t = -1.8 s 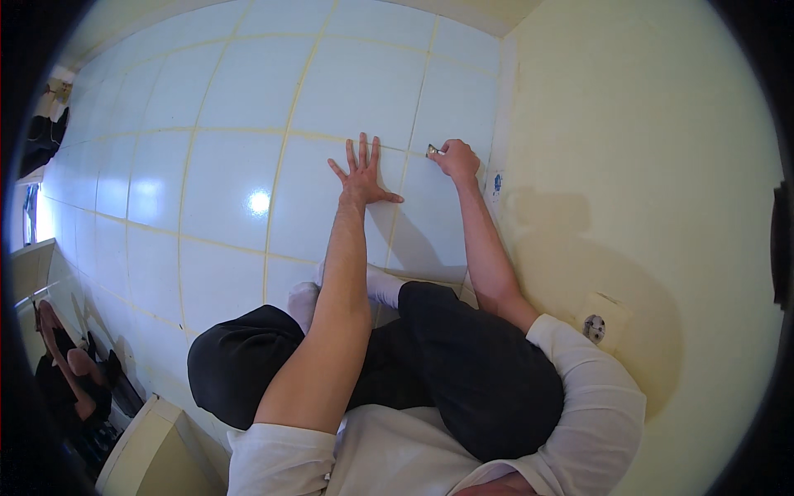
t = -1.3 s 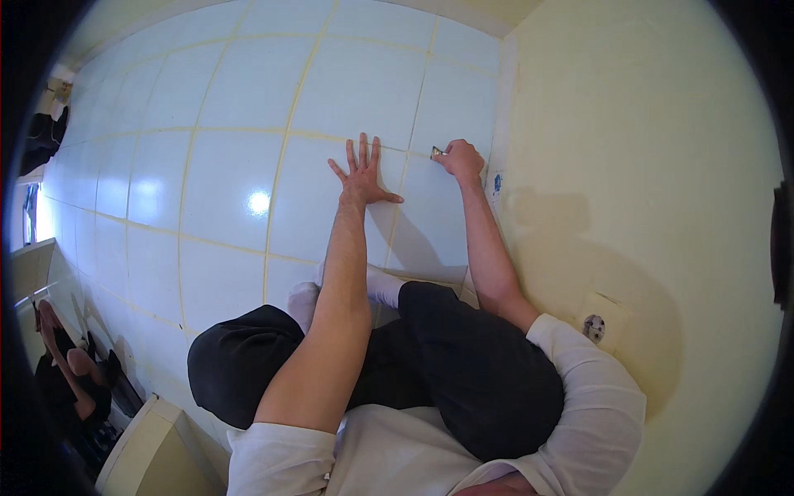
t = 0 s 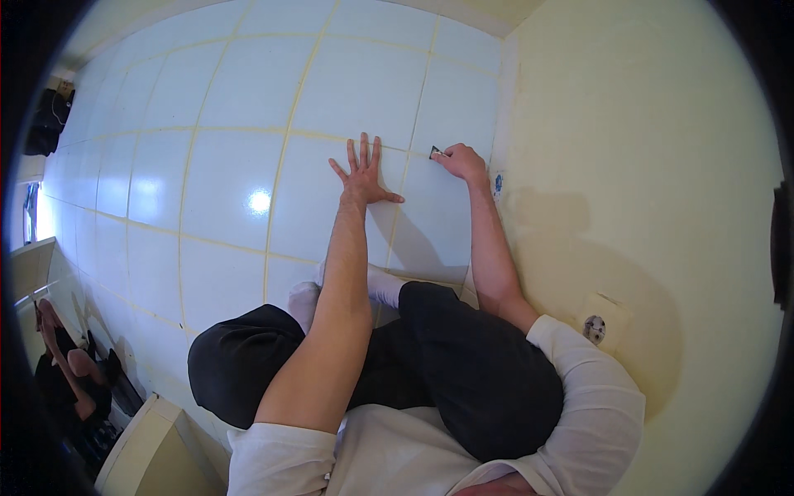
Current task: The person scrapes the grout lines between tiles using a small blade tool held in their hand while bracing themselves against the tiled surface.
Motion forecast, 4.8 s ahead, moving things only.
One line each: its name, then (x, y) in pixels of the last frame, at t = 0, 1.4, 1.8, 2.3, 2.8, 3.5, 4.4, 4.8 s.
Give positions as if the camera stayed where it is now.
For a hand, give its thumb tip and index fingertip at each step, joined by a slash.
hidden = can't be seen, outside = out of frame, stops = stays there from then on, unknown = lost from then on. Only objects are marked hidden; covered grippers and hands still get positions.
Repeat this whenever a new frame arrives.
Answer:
small metal blade scraper: (440, 153) (432, 163) (433, 162) (425, 154) stops
right hand: (434, 159)/(446, 161) (431, 165)/(444, 175) (433, 164)/(443, 175) (419, 156)/(431, 164) stops

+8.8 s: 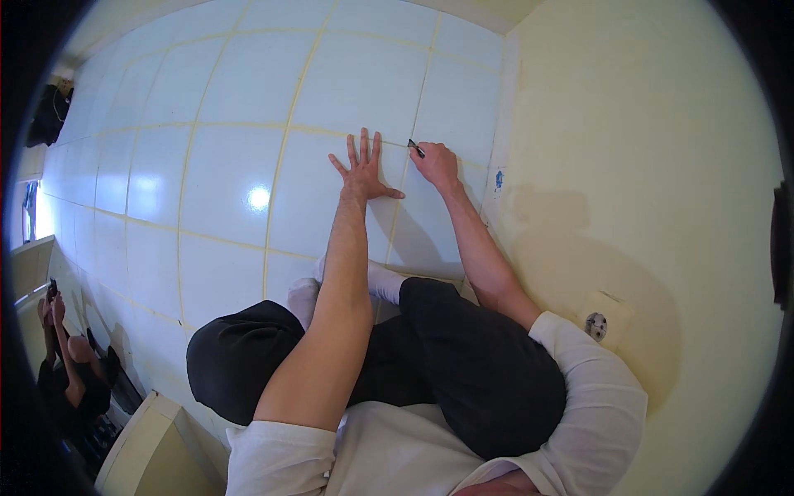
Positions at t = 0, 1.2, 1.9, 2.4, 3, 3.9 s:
small metal blade scraper: (416, 148) (416, 149) (427, 144) (450, 138) (432, 141) (421, 157)
right hand: (411, 151)/(420, 157) (411, 152)/(420, 157) (420, 145)/(426, 156) (441, 137)/(443, 151) (427, 141)/(429, 145) (417, 154)/(426, 159)

